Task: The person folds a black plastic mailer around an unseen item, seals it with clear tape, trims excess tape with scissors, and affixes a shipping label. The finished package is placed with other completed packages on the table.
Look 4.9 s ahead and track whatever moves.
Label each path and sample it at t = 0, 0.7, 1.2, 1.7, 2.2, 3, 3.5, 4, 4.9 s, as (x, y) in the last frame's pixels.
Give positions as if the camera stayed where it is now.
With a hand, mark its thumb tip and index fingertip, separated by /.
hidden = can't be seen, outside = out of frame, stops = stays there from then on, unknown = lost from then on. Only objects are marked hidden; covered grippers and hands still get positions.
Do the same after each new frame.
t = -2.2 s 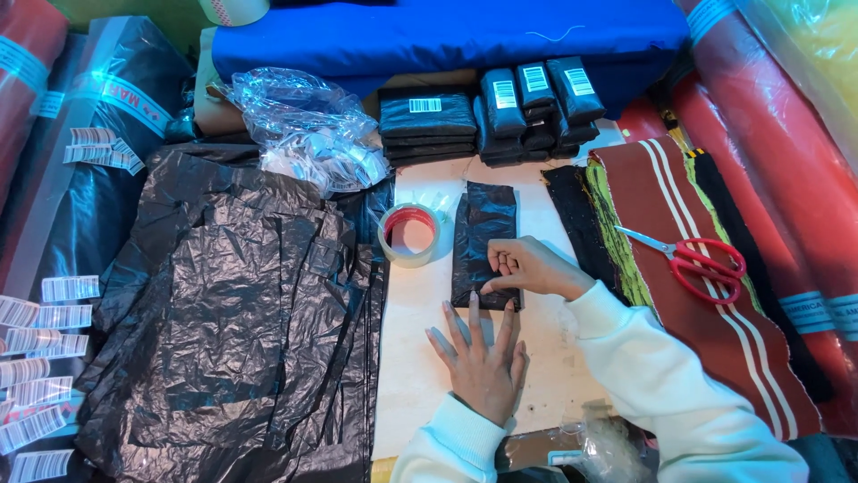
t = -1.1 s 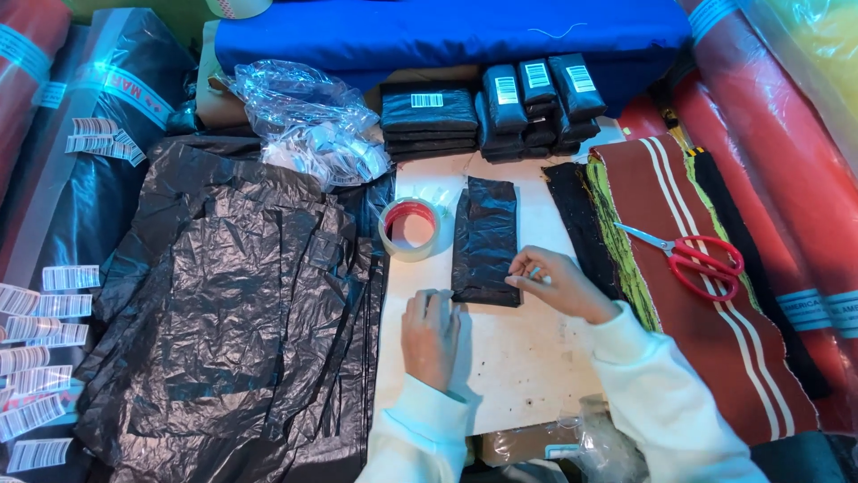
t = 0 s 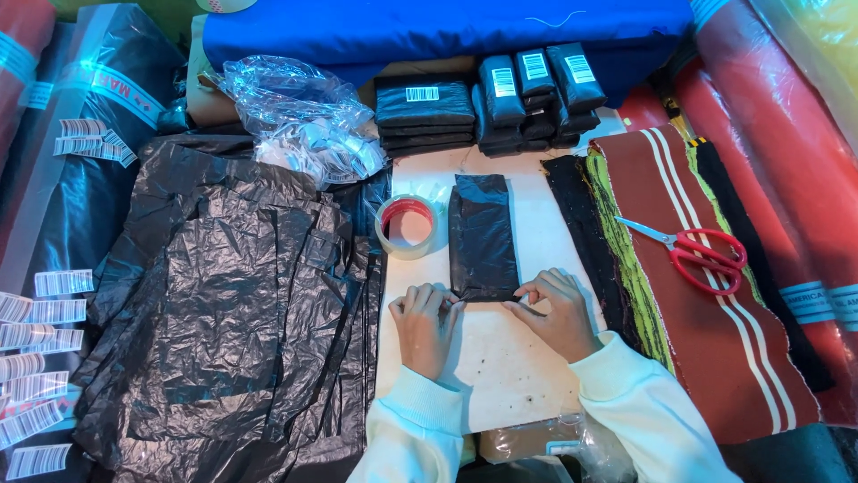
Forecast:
black plastic-wrapped package: (483, 239) (483, 241) (481, 243) (481, 242) (482, 242) (481, 251) (514, 295) (483, 324) (486, 344)
left hand: (459, 302)/(455, 306) (462, 307)/(457, 311) (469, 306)/(463, 312) (474, 304)/(461, 314) (465, 296)/(441, 282) (471, 306)/(452, 296) (508, 352)/(476, 274) (464, 274)/(474, 294) (477, 291)/(486, 295)
right hand: (507, 302)/(519, 297) (510, 302)/(521, 300) (511, 304)/(519, 304) (513, 293)/(526, 292) (511, 290)/(513, 270) (504, 300)/(519, 264) (548, 259)/(539, 255) (507, 277)/(505, 296) (497, 294)/(492, 299)

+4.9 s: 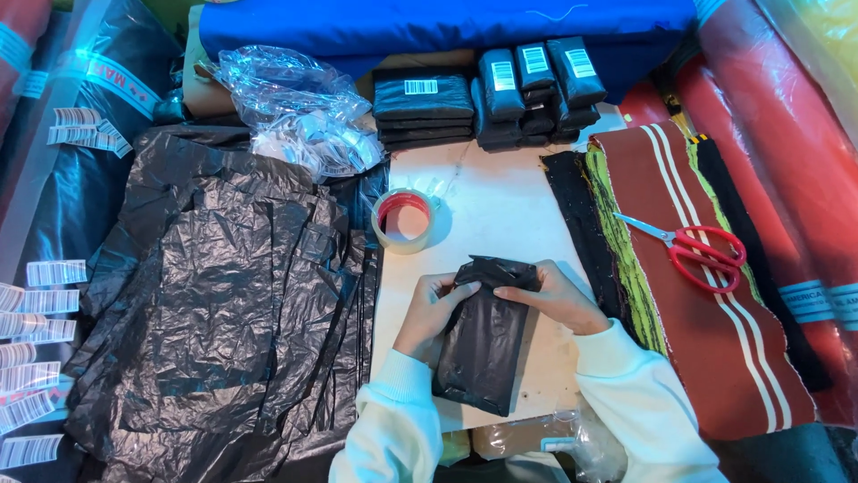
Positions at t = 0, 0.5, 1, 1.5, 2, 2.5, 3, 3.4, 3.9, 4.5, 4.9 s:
black plastic-wrapped package: (485, 335) (479, 299) (484, 301) (490, 313) (493, 326) (492, 337) (499, 342) (501, 347) (500, 346) (488, 284) (485, 224)
left hand: (477, 282)/(486, 286) (451, 265)/(431, 268) (456, 264)/(447, 252) (459, 271)/(449, 280) (472, 279)/(466, 290) (471, 280)/(456, 286) (467, 273)/(458, 259) (469, 275)/(461, 252) (449, 269)/(465, 246) (468, 273)/(444, 254) (469, 229)/(457, 214)
right hand: (497, 285)/(492, 290) (502, 283)/(515, 231) (504, 282)/(509, 248) (508, 287)/(511, 245) (505, 294)/(503, 260) (497, 303)/(498, 271) (501, 301)/(493, 284) (503, 305)/(494, 285) (502, 304)/(491, 284) (524, 285)/(510, 269) (513, 222)/(508, 206)

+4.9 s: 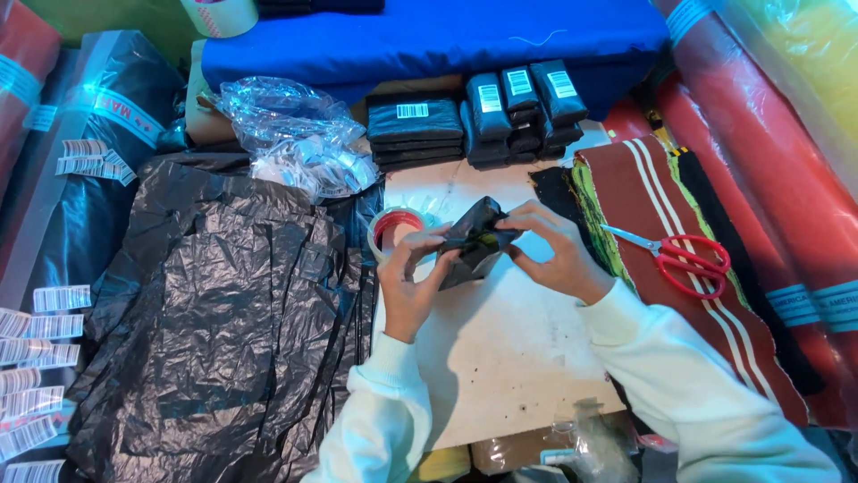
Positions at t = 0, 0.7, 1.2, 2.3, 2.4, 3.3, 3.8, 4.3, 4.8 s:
black plastic-wrapped package: (473, 244) (474, 251) (478, 252) (478, 251) (485, 248) (483, 306) (483, 310) (484, 315) (486, 323)
left hand: (458, 249)/(446, 235) (450, 261)/(457, 263) (463, 264)/(458, 267) (456, 256)/(461, 262) (459, 249)/(465, 255) (455, 247)/(455, 253) (456, 250)/(452, 250) (467, 260)/(469, 261) (470, 268)/(470, 260)
right hand: (501, 241)/(494, 226) (501, 253)/(501, 259) (497, 258)/(489, 234) (498, 258)/(492, 242) (503, 249)/(504, 251) (497, 256)/(499, 243) (495, 258)/(490, 235) (499, 258)/(496, 248) (497, 260)/(493, 244)

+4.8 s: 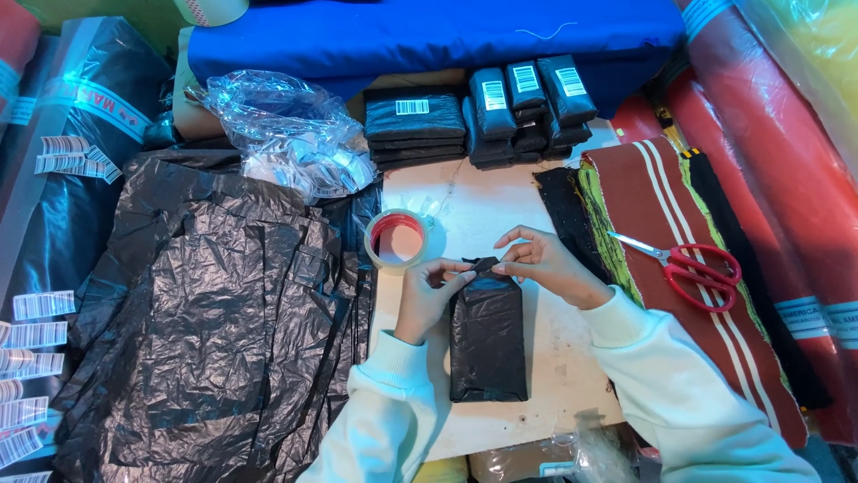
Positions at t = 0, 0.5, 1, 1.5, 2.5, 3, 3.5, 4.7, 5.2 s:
left hand: (470, 275)/(471, 266) (472, 278)/(466, 256) (467, 276)/(470, 264) (457, 274)/(465, 265) (475, 283)/(478, 279) (470, 280)/(473, 275) (466, 277)/(473, 269) (473, 304)/(470, 298) (482, 318)/(480, 306)
right hand: (499, 267)/(495, 250) (490, 268)/(488, 259) (487, 273)/(487, 269) (488, 268)/(484, 264) (491, 284)/(486, 284) (488, 273)/(483, 276) (495, 272)/(490, 273) (495, 316)/(492, 301) (496, 323)/(487, 306)

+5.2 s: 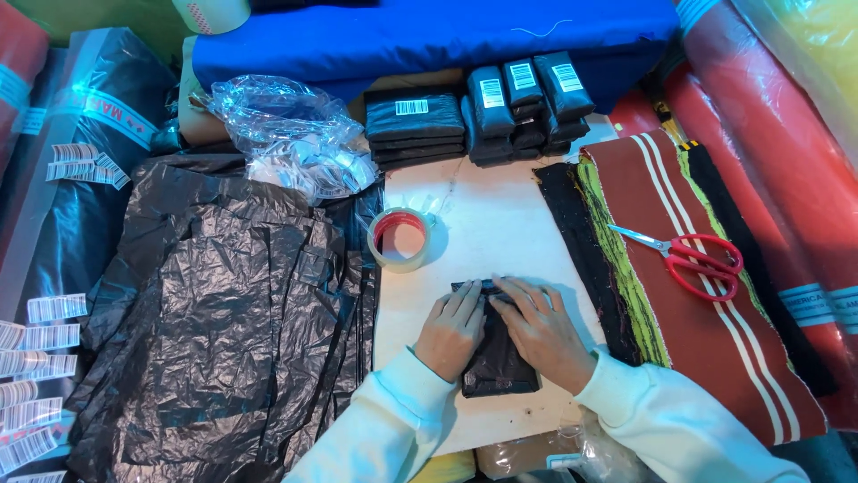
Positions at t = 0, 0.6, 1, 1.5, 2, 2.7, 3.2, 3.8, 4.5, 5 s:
black plastic-wrapped package: (496, 338) (496, 339) (509, 331) (512, 269) stops
left hand: (486, 312)/(484, 301) (484, 318)/(483, 303) (485, 325)/(482, 303) (468, 336)/(476, 311) (466, 336)/(481, 304) (462, 337)/(487, 304) stops
right hand: (499, 317)/(490, 300) (496, 330)/(490, 311) (504, 304)/(500, 274) (477, 260)/(461, 263) (486, 272)/(462, 268) (495, 306)/(478, 279) (500, 312)/(482, 294) (488, 299)/(486, 292) (433, 205)/(432, 219) (426, 203)/(424, 207)

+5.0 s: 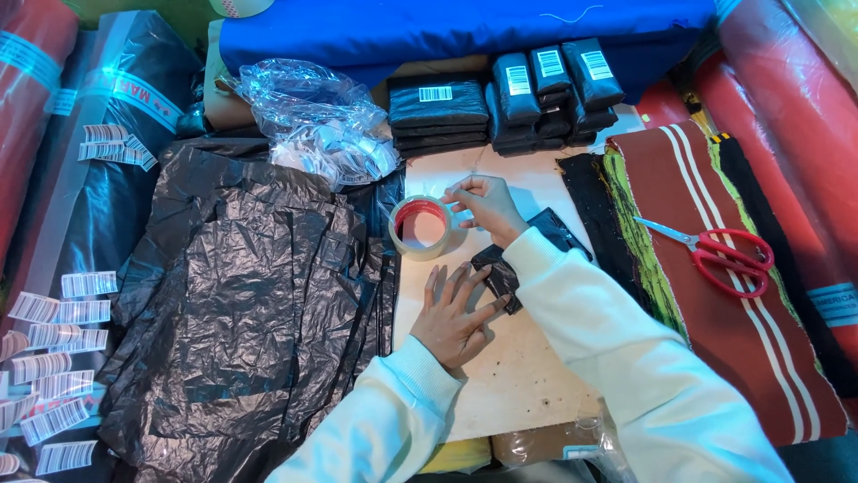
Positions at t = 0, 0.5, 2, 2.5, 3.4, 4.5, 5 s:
small strip of clear tape: (444, 200) (481, 226) (498, 276) (496, 271) (492, 273) hidden hidden
left hand: (480, 330)/(508, 300) (482, 329)/(507, 302) (481, 331)/(500, 311) (481, 331)/(507, 305) (481, 329)/(506, 302) (475, 308)/(466, 293) (464, 290)/(480, 290)
right hand: (449, 192)/(447, 196) (483, 221)/(486, 224) (503, 287)/(500, 269) (499, 273)/(501, 274) (487, 259)/(492, 263) (576, 230)/(572, 216) (582, 246)/(551, 235)

